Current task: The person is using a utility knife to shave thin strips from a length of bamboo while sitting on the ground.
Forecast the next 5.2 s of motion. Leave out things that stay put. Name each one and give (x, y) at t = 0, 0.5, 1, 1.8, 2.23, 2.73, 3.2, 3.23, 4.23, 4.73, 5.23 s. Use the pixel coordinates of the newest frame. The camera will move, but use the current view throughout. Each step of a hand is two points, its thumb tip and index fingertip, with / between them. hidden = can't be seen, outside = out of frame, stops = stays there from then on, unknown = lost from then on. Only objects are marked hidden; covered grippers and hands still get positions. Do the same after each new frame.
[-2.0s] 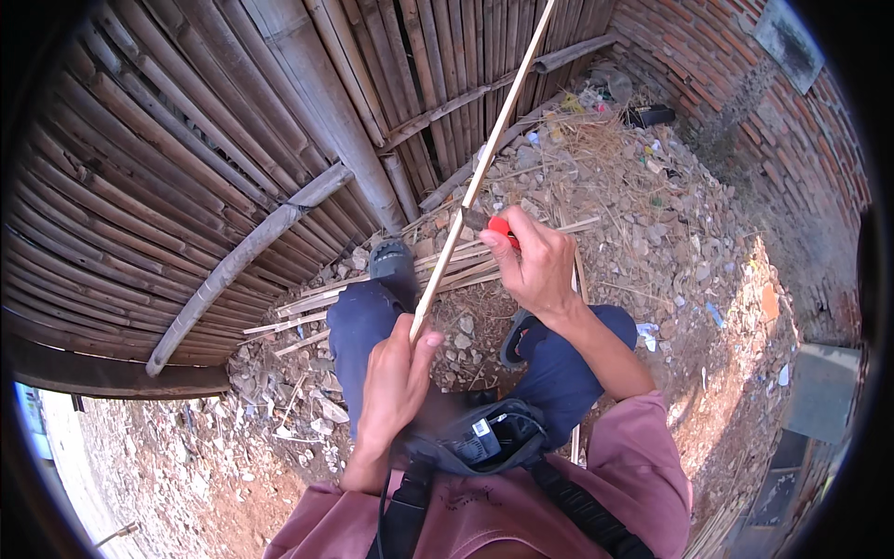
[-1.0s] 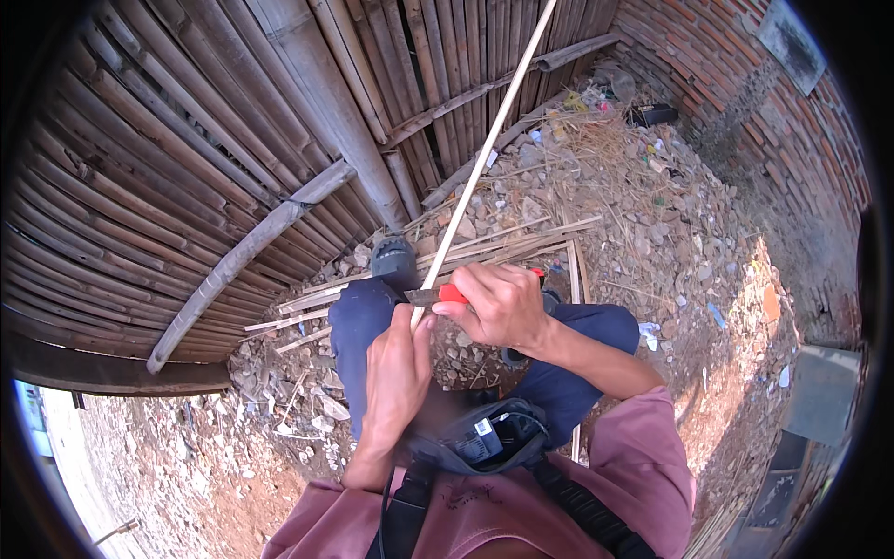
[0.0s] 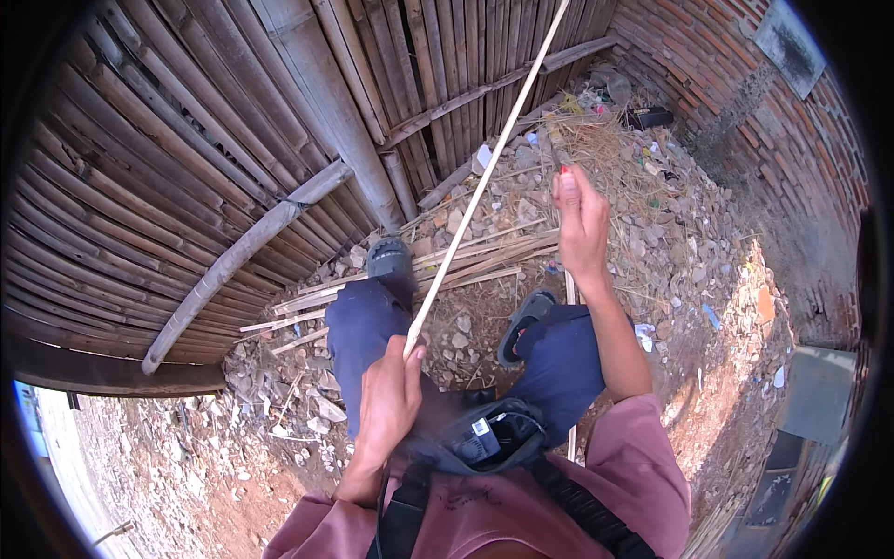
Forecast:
long pale bamboo strip: (479, 193) (439, 183) (466, 179) (477, 187) (467, 178) (474, 188) (474, 176) (473, 176) (476, 224) (457, 234) (478, 237)
red utility knife: (563, 172) (518, 226) (460, 288) (525, 218) (458, 294) (485, 259) (464, 292) (461, 293) (548, 189) (537, 210) (530, 226)
left hand: (417, 350)/(411, 353) (403, 331)/(399, 346) (412, 324)/(410, 328) (412, 334)/(407, 347) (417, 325)/(408, 327) (420, 331)/(412, 336) (419, 328)/(407, 328) (419, 327)/(407, 328) (418, 359)/(405, 367) (401, 364)/(386, 369) (436, 327)/(398, 281)
right hand: (564, 174)/(554, 192) (532, 201)/(477, 190) (433, 311)/(454, 283) (493, 214)/(516, 218) (430, 312)/(461, 296) (461, 259)/(490, 256) (434, 310)/(470, 294) (434, 309)/(469, 293) (526, 179)/(539, 193) (514, 191)/(490, 174) (489, 230)/(474, 218)

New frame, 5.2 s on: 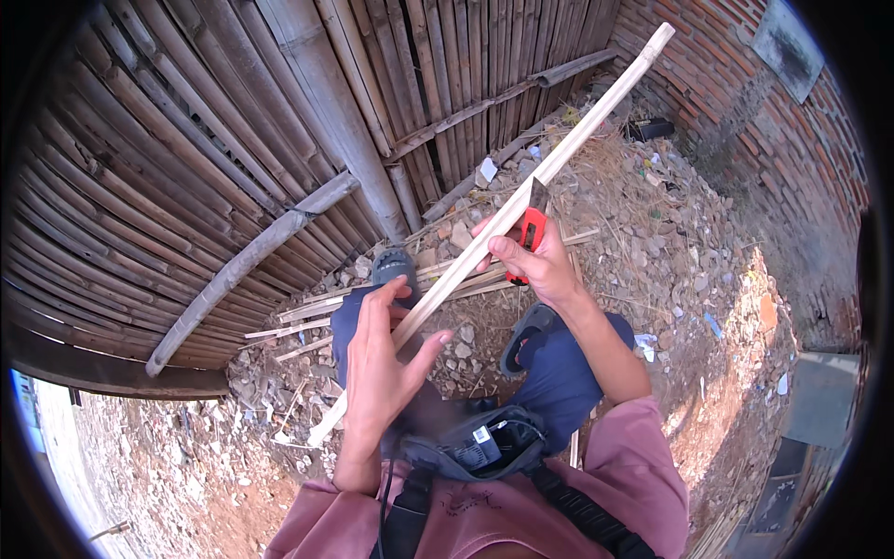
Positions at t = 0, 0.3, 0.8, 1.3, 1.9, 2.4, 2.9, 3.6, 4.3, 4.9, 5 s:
long pale bamboo strip: (479, 247) (477, 233) (483, 218) (486, 218) (462, 212) (479, 214) (475, 253) (476, 226) (481, 246) (467, 220) (467, 220)
red utility knife: (529, 236) (523, 247) (496, 271) (498, 267) (491, 272) (480, 284) (585, 170) (473, 294) (575, 184) (461, 313) (461, 311)
left hand: (439, 334)/(403, 288) (436, 310)/(426, 292) (439, 318)/(432, 293) (439, 325)/(433, 302) (417, 330)/(421, 320) (429, 332)/(425, 322) (416, 364)/(414, 362) (429, 345)/(426, 346) (419, 371)/(415, 377) (422, 348)/(418, 350) (422, 349)/(419, 350)
right hand: (490, 240)/(476, 229) (488, 252)/(486, 228) (463, 286)/(493, 270) (467, 278)/(501, 267) (466, 282)/(490, 266) (450, 296)/(487, 283) (577, 173)/(573, 190) (447, 316)/(480, 288) (565, 190)/(559, 207) (434, 333)/(471, 309) (435, 332)/(472, 306)

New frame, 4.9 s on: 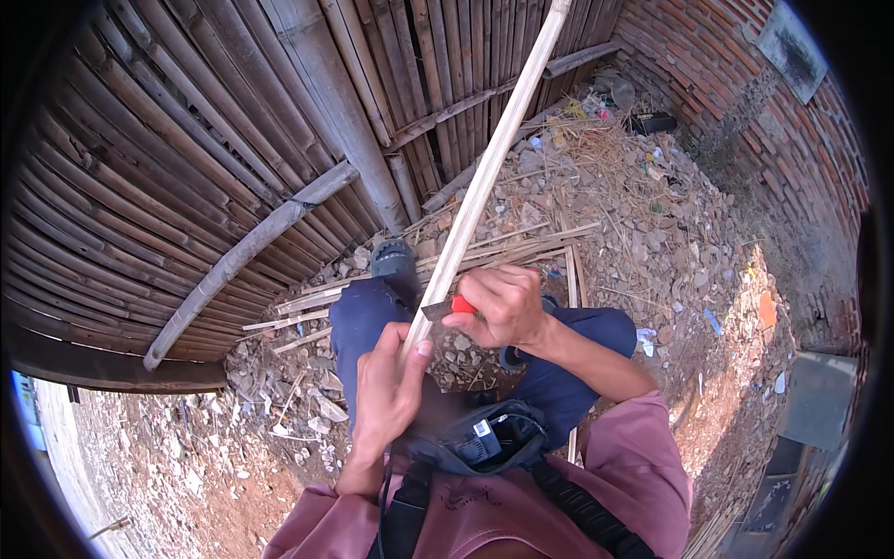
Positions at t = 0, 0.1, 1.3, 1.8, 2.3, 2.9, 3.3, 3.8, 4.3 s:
long pale bamboo strip: (471, 210) (471, 210) (494, 219) (472, 203) (473, 203) (473, 202) (469, 200) (441, 198) (454, 203)
red utility knife: (464, 305) (464, 303) (512, 247) (467, 287) (464, 294) (465, 291) (464, 285) (519, 235) (461, 290)
left hand: (424, 341)/(420, 342) (424, 341)/(420, 342) (452, 320)/(444, 313) (431, 305)/(437, 310) (431, 299)/(434, 309) (431, 296)/(429, 311) (430, 297)/(428, 306) (401, 314)/(414, 322) (426, 311)/(427, 308)
right hand: (437, 325)/(474, 301) (438, 324)/(476, 298) (470, 259)/(461, 241) (442, 303)/(470, 282) (437, 308)/(474, 291) (438, 304)/(475, 287) (446, 283)/(483, 272) (519, 216)/(504, 218) (443, 309)/(458, 281)

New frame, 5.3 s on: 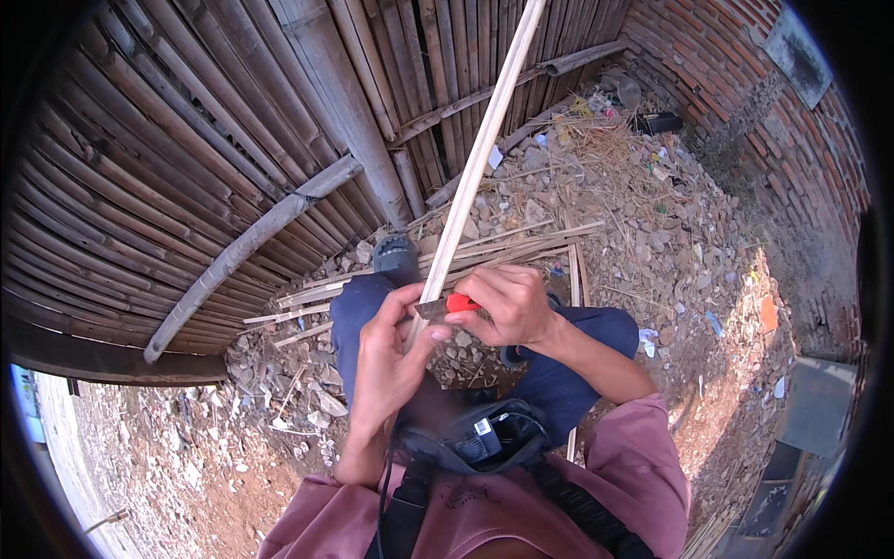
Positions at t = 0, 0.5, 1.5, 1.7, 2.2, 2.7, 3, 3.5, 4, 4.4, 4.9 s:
long pale bamboo strip: (461, 207) (465, 206) (465, 206) (467, 206) (481, 206) stops
red utility knife: (462, 303) (461, 304) (461, 307) (461, 305) (466, 302) (463, 302) (462, 303) (464, 303) (470, 298) (471, 291) (471, 286)
left hand: (445, 325)/(430, 291) (442, 314)/(436, 300) (437, 311)/(435, 294) (436, 308)/(436, 299) (437, 306)/(432, 317) (434, 307)/(435, 305) (431, 303)/(434, 310) (431, 302)/(429, 319) (440, 305)/(427, 325) (443, 307)/(433, 316) (441, 304)/(430, 313)
right hand: (445, 321)/(465, 295) (442, 320)/(467, 298) (441, 323)/(467, 301) (442, 321)/(469, 300) (444, 318)/(471, 298) (444, 318)/(472, 298) (441, 319)/(471, 300) (442, 316)/(472, 301) (448, 308)/(478, 293) (448, 303)/(478, 289) (448, 299)/(479, 283)

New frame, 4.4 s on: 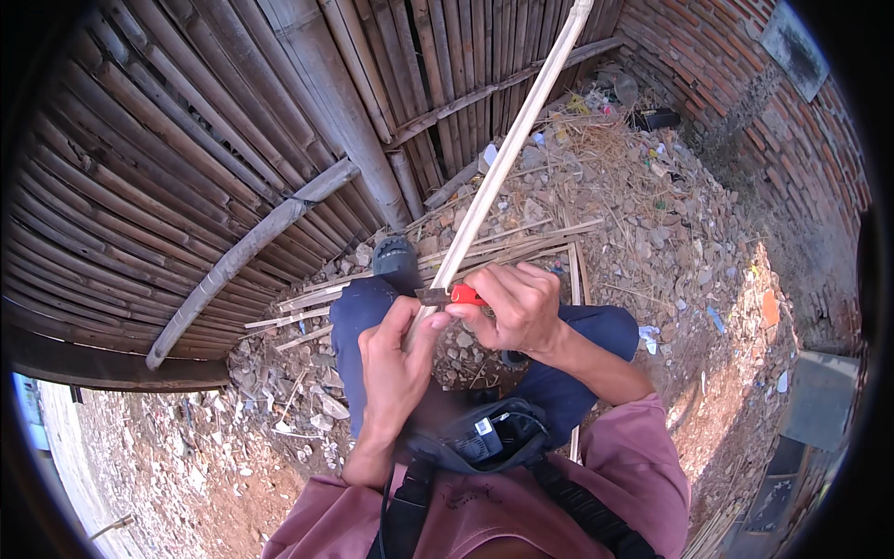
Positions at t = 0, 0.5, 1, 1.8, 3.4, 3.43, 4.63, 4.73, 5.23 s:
long pale bamboo strip: (481, 207) (478, 205) (477, 220) (454, 202) (485, 254) (483, 263) (499, 245) (494, 242) (493, 227)
red utility knife: (468, 293) (468, 288) (580, 174) (461, 291) (582, 151) (593, 152) (547, 222) (546, 220) (534, 214)
left hand: (441, 310)/(430, 319) (438, 307)/(428, 316) (426, 333)/(419, 345) (423, 316)/(423, 331) (434, 356)/(433, 368) (433, 360)/(433, 373) (449, 334)/(459, 319) (446, 332)/(459, 320) (438, 323)/(453, 335)
right hand: (446, 306)/(476, 291) (445, 302)/(476, 285) (562, 169)/(570, 180) (440, 307)/(460, 287) (570, 159)/(568, 176) (582, 157)/(574, 173) (516, 209)/(509, 213) (519, 206)/(509, 215) (517, 221)/(500, 222)

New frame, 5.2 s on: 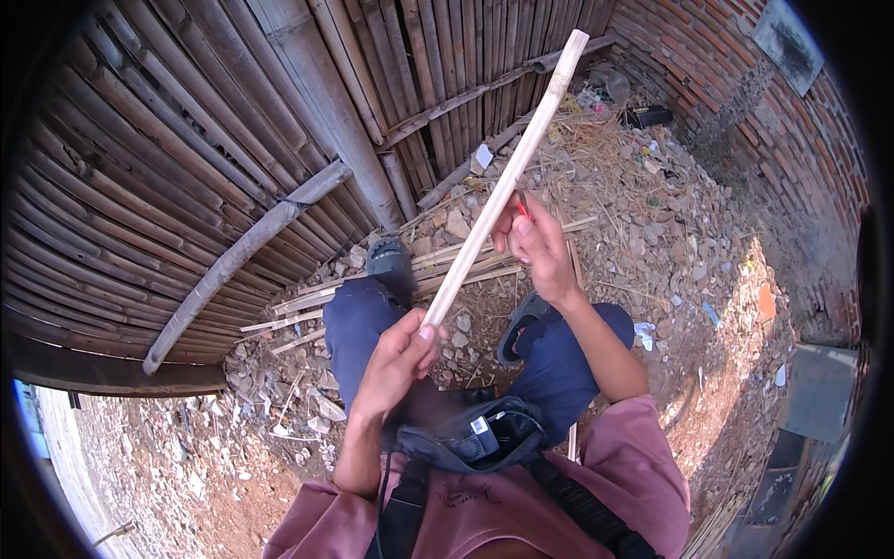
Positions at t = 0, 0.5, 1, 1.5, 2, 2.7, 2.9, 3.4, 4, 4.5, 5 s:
long pale bamboo strip: (483, 225) (483, 213) (482, 233) (481, 256) (464, 252) (487, 230) (478, 211) (478, 211) (485, 211) (485, 248) (484, 243)
red utility knife: (524, 211) (476, 282) (500, 258) (540, 206) (556, 205) (530, 217) (480, 275) (462, 296) (471, 291) (549, 197) (500, 259)
left hand: (430, 323)/(446, 334) (431, 308)/(438, 332) (425, 331)/(428, 358) (413, 362)/(412, 390) (405, 360)/(405, 385) (435, 315)/(444, 323) (430, 304)/(436, 298) (442, 312)/(439, 288) (443, 309)/(445, 301) (439, 334)/(441, 327) (437, 329)/(435, 326)
right hand: (506, 218)/(490, 220) (451, 304)/(477, 276) (472, 275)/(504, 258) (515, 211)/(537, 217) (546, 185)/(510, 179) (514, 230)/(497, 218) (460, 290)/(479, 269) (440, 317)/(469, 290) (444, 310)/(482, 287) (530, 202)/(544, 212) (472, 277)/(505, 257)

